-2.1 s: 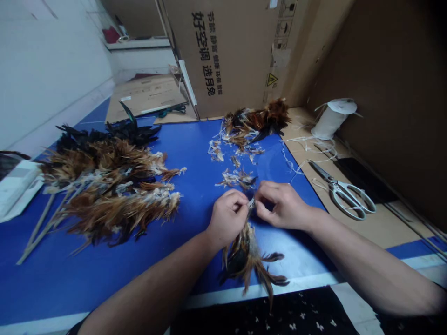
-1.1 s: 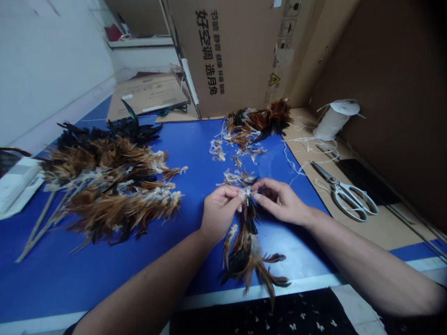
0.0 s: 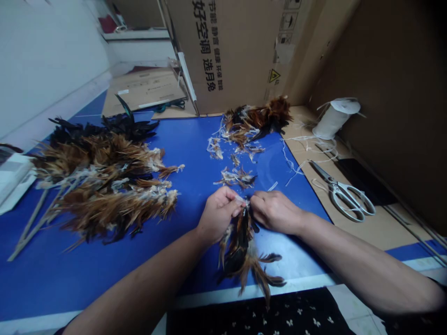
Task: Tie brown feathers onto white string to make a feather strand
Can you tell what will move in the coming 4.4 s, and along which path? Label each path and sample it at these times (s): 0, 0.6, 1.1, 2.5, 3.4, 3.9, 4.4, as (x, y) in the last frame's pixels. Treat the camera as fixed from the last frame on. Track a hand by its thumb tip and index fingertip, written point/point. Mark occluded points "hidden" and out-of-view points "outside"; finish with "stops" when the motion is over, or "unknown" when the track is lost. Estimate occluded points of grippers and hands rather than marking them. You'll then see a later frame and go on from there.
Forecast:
small dark feather bunch: (245, 214) (241, 209) (240, 211) (243, 210) (246, 214) (243, 205) (241, 203)
left hand: (244, 198)/(239, 202) (246, 194)/(238, 195) (245, 193)/(238, 197) (247, 200)/(244, 200) (246, 193)/(242, 196) (243, 195)/(241, 189) (243, 195)/(237, 191)
right hand: (253, 208)/(256, 211) (254, 201)/(252, 203) (252, 203)/(252, 205) (268, 200)/(252, 179) (252, 206)/(243, 203) (253, 198)/(248, 197) (250, 199)/(245, 200)

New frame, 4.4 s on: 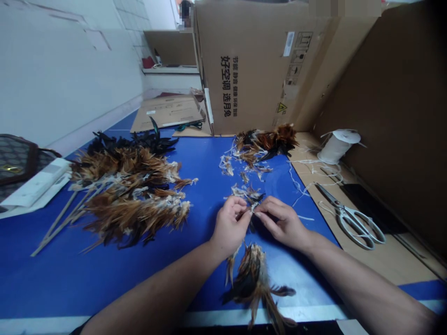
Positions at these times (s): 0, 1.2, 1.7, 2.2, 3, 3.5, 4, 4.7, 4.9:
short white string piece: hidden hidden hidden hidden hidden hidden hidden (257, 206) (277, 197)
left hand: (253, 212)/(247, 207) (253, 216)/(251, 216) (247, 210)/(243, 208) (246, 212)/(246, 212) (250, 210)/(251, 213) (253, 206)/(248, 213) (249, 202)/(251, 202) (256, 209)/(249, 210) (253, 206)/(245, 207)
right hand: (259, 216)/(255, 216) (259, 211)/(255, 212) (262, 208)/(262, 211) (262, 208)/(262, 209) (260, 210)/(260, 212) (259, 213)/(263, 219) (264, 208)/(261, 212) (267, 206)/(265, 210) (301, 197)/(298, 197)

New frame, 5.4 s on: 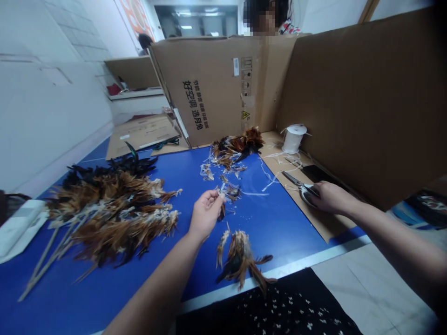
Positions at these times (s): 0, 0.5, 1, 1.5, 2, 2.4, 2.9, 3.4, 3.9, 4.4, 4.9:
white-handled scissors: (305, 190) (313, 171) (283, 177) (273, 169) (272, 177) (273, 178) (264, 186) (261, 189) (256, 199) stops
small dark feather bunch: (221, 207) (224, 202) (217, 198) (242, 181) (266, 186) (256, 192) (254, 198) (250, 202) (223, 190) (236, 191) (237, 192)
left hand: (227, 195)/(220, 198) (227, 193)/(219, 195) (221, 187)/(213, 190) (247, 170)/(239, 175) (274, 181)/(263, 185) (263, 185)/(255, 190) (260, 192)/(254, 196) (252, 189)/(248, 195) (221, 174)/(218, 183) (236, 180)/(233, 187) (237, 182)/(235, 190)
right hand: (309, 197)/(315, 198) (316, 180)/(311, 180) (285, 185)/(289, 179) (266, 178)/(274, 174) (269, 186)/(276, 180) (266, 188)/(276, 180) (259, 195)/(268, 186) (257, 197)/(265, 189) (254, 214)/(265, 206) (252, 211)/(263, 206) (252, 210)/(264, 206)

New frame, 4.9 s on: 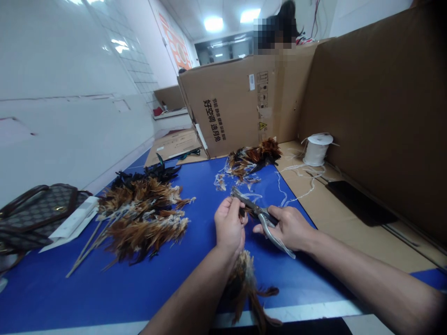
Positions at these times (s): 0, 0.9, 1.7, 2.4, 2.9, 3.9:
white-handled scissors: (263, 217) (264, 216) (287, 199) stops
brown feather bunch: (244, 279) (244, 279) (244, 279) (244, 279) (243, 278) (253, 217)
left hand: (241, 196)/(240, 205) (239, 195)/(236, 204) (191, 202)/(188, 203) (202, 217)/(200, 219) (233, 260)/(228, 271) (255, 210)/(252, 213)
right hand: (257, 228)/(273, 225) (257, 228)/(273, 226) (290, 205)/(297, 202) (287, 200)/(295, 199) (261, 275)/(270, 276) (262, 213)/(263, 217)

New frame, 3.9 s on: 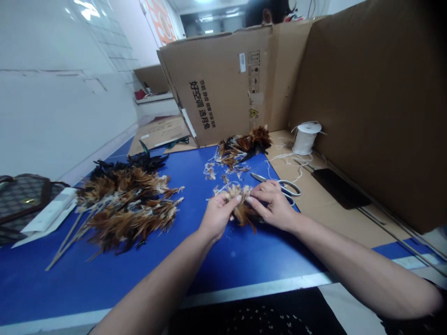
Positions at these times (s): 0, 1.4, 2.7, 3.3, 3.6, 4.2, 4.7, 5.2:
brown feather bunch: (240, 204) (219, 205) (226, 211) (239, 223) (237, 219) (237, 220) (239, 225) (235, 220)
brown and black feather tuft: hidden (245, 218) (250, 237) stops
left hand: (242, 197)/(240, 200) (218, 191)/(220, 194) (228, 194)/(230, 200) (246, 210)/(250, 221) (240, 203)/(246, 207) (242, 205)/(242, 209) (245, 208)/(249, 213) (242, 204)/(244, 205)
right hand: (250, 200)/(250, 203) (243, 217)/(254, 221) (245, 208)/(249, 210) (242, 207)/(241, 211) (245, 201)/(245, 205) (241, 206)/(241, 203) (255, 188)/(255, 191) (240, 206)/(240, 210)

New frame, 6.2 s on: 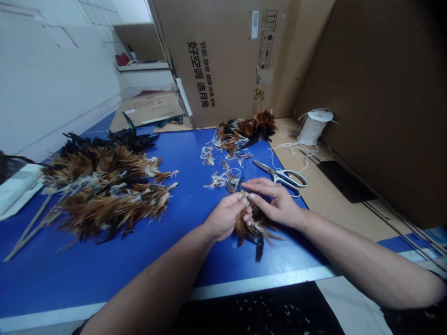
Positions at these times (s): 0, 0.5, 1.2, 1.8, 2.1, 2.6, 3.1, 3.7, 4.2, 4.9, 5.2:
brown feather bunch: (242, 215) (242, 216) (243, 222) (242, 221) (241, 216) (240, 210) (237, 201) (240, 207) (237, 204) (243, 218) (242, 218)
left hand: (252, 198)/(249, 205) (252, 197)/(248, 204) (256, 201)/(251, 208) (255, 203)/(255, 210) (250, 197)/(252, 204) (248, 192)/(250, 196) (237, 184)/(240, 190) (245, 190)/(246, 198) (238, 184)/(240, 194) (251, 198)/(252, 206) (252, 199)/(251, 207)
right hand: (252, 197)/(241, 187) (251, 198)/(240, 187) (253, 205)/(241, 196) (253, 199)/(245, 198) (254, 194)/(249, 194) (247, 202)/(246, 203) (254, 194)/(254, 197) (248, 199)/(247, 201) (259, 183)/(261, 192) (253, 197)/(242, 191) (253, 199)/(242, 195)

